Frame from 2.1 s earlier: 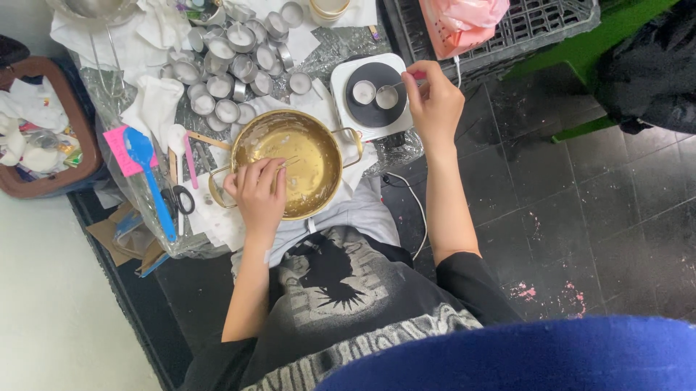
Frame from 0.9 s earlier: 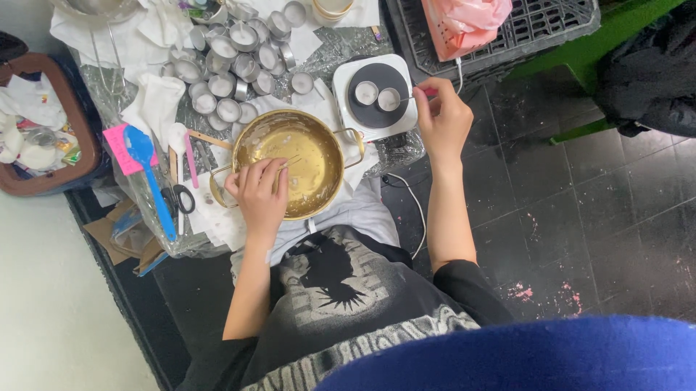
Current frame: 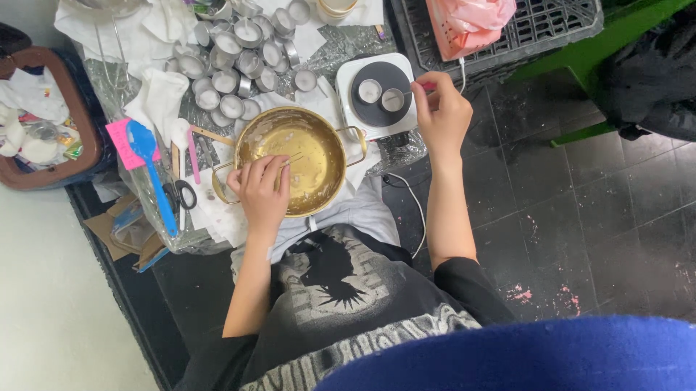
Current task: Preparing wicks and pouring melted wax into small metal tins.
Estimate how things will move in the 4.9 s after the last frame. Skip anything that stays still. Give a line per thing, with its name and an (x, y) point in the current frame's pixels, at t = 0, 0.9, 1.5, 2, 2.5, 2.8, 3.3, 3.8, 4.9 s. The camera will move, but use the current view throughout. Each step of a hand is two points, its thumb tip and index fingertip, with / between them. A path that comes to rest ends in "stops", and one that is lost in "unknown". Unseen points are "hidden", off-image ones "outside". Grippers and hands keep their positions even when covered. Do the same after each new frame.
pink-handled metal needle tool: (415, 91) (417, 87) (422, 93) (410, 91) (419, 93) (416, 92) (422, 90) (396, 82) (395, 92)
right hand: (414, 84)/(422, 82) (418, 79)/(427, 77) (423, 85)/(430, 82) (410, 83)/(418, 81) (418, 85)/(426, 82) (414, 85)/(422, 82) (424, 81)/(430, 80) (391, 73)/(399, 71) (390, 84)/(398, 82)

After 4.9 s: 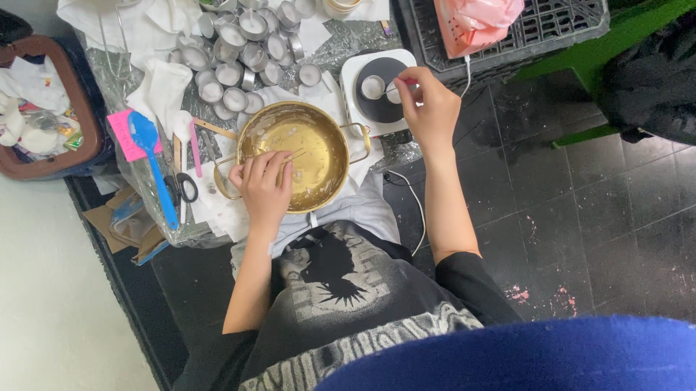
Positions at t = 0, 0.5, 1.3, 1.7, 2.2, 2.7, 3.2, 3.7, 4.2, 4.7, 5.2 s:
pink-handled metal needle tool: (400, 87) (388, 80) (389, 86) (404, 82) (394, 75) (395, 86) (405, 84) (390, 86) (427, 84) (426, 92) (417, 83)
right hand: (396, 79)/(404, 77) (384, 72)/(392, 70) (386, 77)/(394, 75) (402, 70)/(410, 69) (389, 66)/(397, 64) (393, 80)/(401, 78) (402, 74)/(411, 72) (388, 77)/(397, 74) (427, 76)/(436, 74) (427, 85)/(435, 83) (416, 75)/(425, 73)

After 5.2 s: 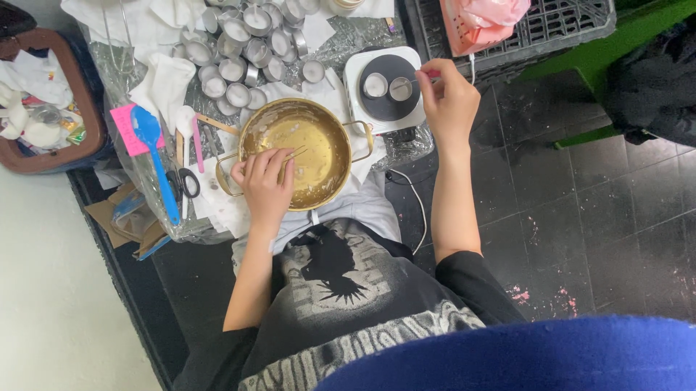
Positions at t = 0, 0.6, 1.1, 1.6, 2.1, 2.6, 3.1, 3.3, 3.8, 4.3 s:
pink-handled metal needle tool: (419, 79) (434, 77) (418, 74) (433, 76) (405, 77) (398, 83) (423, 92) (426, 95) (429, 96) (418, 103)
metal tweezers: (295, 151) (295, 152) (295, 152) (295, 152) (296, 152) (296, 152) (359, 101) (363, 96) (362, 94) (338, 111)
small metal tealight tin: (375, 85) (375, 85) (375, 85) (375, 85) (375, 85) (375, 85) (375, 85) (375, 85) (376, 87) (354, 109)
left hand: (290, 160)/(290, 152) (292, 160)/(290, 153) (291, 161)/(289, 153) (291, 160)/(289, 153) (292, 160)/(290, 153) (292, 160)/(290, 154) (352, 107)/(354, 97) (352, 102)/(363, 92) (348, 98)/(364, 87) (332, 115)/(336, 109)
right hand: (418, 72)/(427, 70) (432, 68)/(441, 66) (417, 65)/(426, 63) (432, 66)/(441, 63) (401, 68)/(409, 67) (397, 74)/(404, 71) (433, 90)/(443, 85) (433, 94)/(443, 90) (440, 96)/(448, 91) (432, 101)/(440, 97)

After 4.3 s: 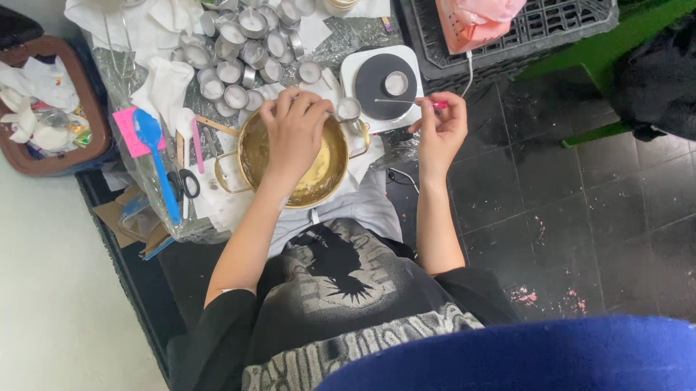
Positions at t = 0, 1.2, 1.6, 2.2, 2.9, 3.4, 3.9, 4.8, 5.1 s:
pink-handled metal needle tool: (413, 102) (360, 126) (340, 136) (342, 137) (336, 151) (337, 151) (338, 148) (336, 150) (336, 155)
metal tweezers: (332, 111) (287, 138) (282, 131) (284, 133) (286, 136) (286, 135) (271, 119) (275, 124) (272, 128)
small metal tealight tin: (348, 109) (305, 143) (301, 135) (303, 138) (305, 141) (305, 140) (290, 122) stops
left hand: (326, 115)/(330, 109) (281, 136)/(279, 137) (274, 133)/(279, 132) (276, 135)/(280, 136) (278, 138)/(283, 136) (277, 136)/(283, 135) (259, 124)/(271, 124) (268, 129)/(272, 123) (264, 134)/(265, 127)
right hand: (427, 101)/(434, 96) (368, 123)/(376, 117) (347, 133)/(352, 128) (349, 136)/(355, 132) (344, 153)/(346, 149) (346, 147)/(349, 143) (346, 143)/(349, 140) (342, 145)/(345, 141) (342, 150)/(345, 147)

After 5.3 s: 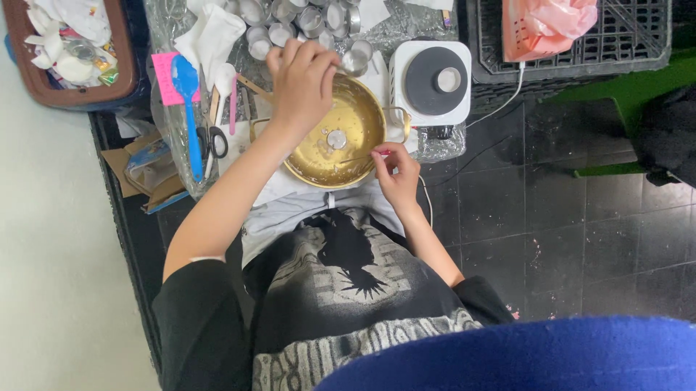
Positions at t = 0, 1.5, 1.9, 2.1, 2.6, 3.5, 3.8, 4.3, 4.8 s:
pink-handled metal needle tool: (368, 157) (404, 153) (403, 155) (401, 157) (396, 157) (389, 157) stops
metal tweezers: (338, 67) (441, 86) (439, 87) (437, 87) (373, 108) (329, 132) (331, 130) (331, 125) (330, 118)
small metal tealight tin: (355, 63) (401, 25) stops
small metal tealight tin: (448, 79) (448, 79) (445, 83) (444, 85) (382, 108) (343, 136) (345, 135) (348, 129) (348, 122)
left hand: (332, 68)/(335, 66) (430, 87)/(441, 83) (429, 85)/(439, 79) (425, 86)/(435, 78) (363, 111)/(371, 106) (323, 132)/(327, 133) (326, 130)/(327, 132) (323, 125)/(325, 125) (322, 122)/(326, 122)
right hand: (374, 153)/(377, 150) (412, 153)/(416, 151) (408, 155)/(413, 152) (407, 155)/(412, 152) (402, 156)/(407, 152) (400, 155)/(404, 151) stops

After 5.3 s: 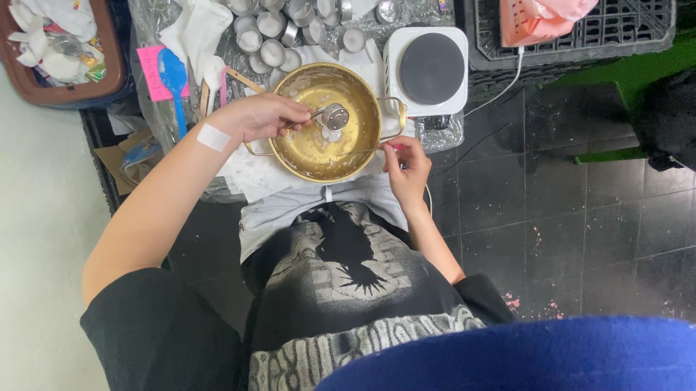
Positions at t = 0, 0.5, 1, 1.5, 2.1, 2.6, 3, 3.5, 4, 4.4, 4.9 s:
pink-handled metal needle tool: (378, 150) (375, 150) (374, 149) (377, 145) (370, 154) (369, 160) (369, 161) (370, 161) (376, 158) (359, 139) (353, 135)
metal tweezers: (316, 113) (317, 115) (317, 116) (319, 117) (361, 19) (359, 44) (348, 48) (376, 46) (418, 73) (377, 75) (353, 81)
small metal tealight tin: (335, 116) (336, 118) (336, 119) (330, 118) (374, 21) stops
small metal tealight tin: (353, 39) (353, 39) (353, 39) (353, 39) (353, 39) (353, 39) (356, 50) (388, 45) (435, 69) (394, 69) (368, 75)
left hand: (305, 114)/(311, 116) (307, 116)/(313, 117) (306, 117)/(312, 119) (309, 132)/(315, 118) (347, 33)/(357, 24) (346, 44)/(356, 37) (337, 56)/(341, 50) (361, 54)/(371, 44) (408, 71)/(416, 68) (368, 74)/(372, 70) (337, 88)/(348, 72)
right hand: (387, 146)/(392, 143) (384, 146)/(388, 142) (381, 145)/(385, 141) (384, 142)/(388, 139) (380, 152)/(384, 147) (376, 159)/(380, 156) (375, 161)/(379, 158) (375, 162)/(379, 158) (381, 159)/(389, 150) (367, 134)/(392, 90) (359, 130)/(373, 90)

